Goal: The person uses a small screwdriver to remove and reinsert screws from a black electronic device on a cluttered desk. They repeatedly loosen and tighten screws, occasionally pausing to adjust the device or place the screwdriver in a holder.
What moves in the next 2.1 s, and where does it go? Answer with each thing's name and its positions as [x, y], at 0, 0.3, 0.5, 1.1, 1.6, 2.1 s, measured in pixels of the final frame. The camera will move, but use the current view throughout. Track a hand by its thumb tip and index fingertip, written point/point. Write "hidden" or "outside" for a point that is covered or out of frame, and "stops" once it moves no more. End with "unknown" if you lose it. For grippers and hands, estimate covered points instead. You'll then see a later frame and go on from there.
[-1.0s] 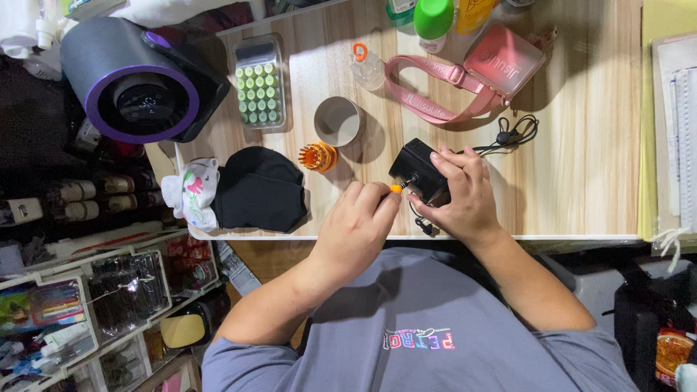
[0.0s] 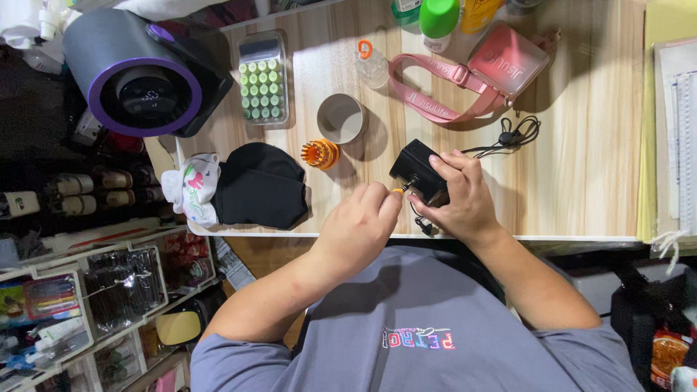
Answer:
left hand: [391, 214]/[395, 198] [394, 213]/[395, 195] [400, 208]/[393, 197] [400, 206]/[388, 209] [391, 203]/[383, 200] [392, 216]/[385, 209]

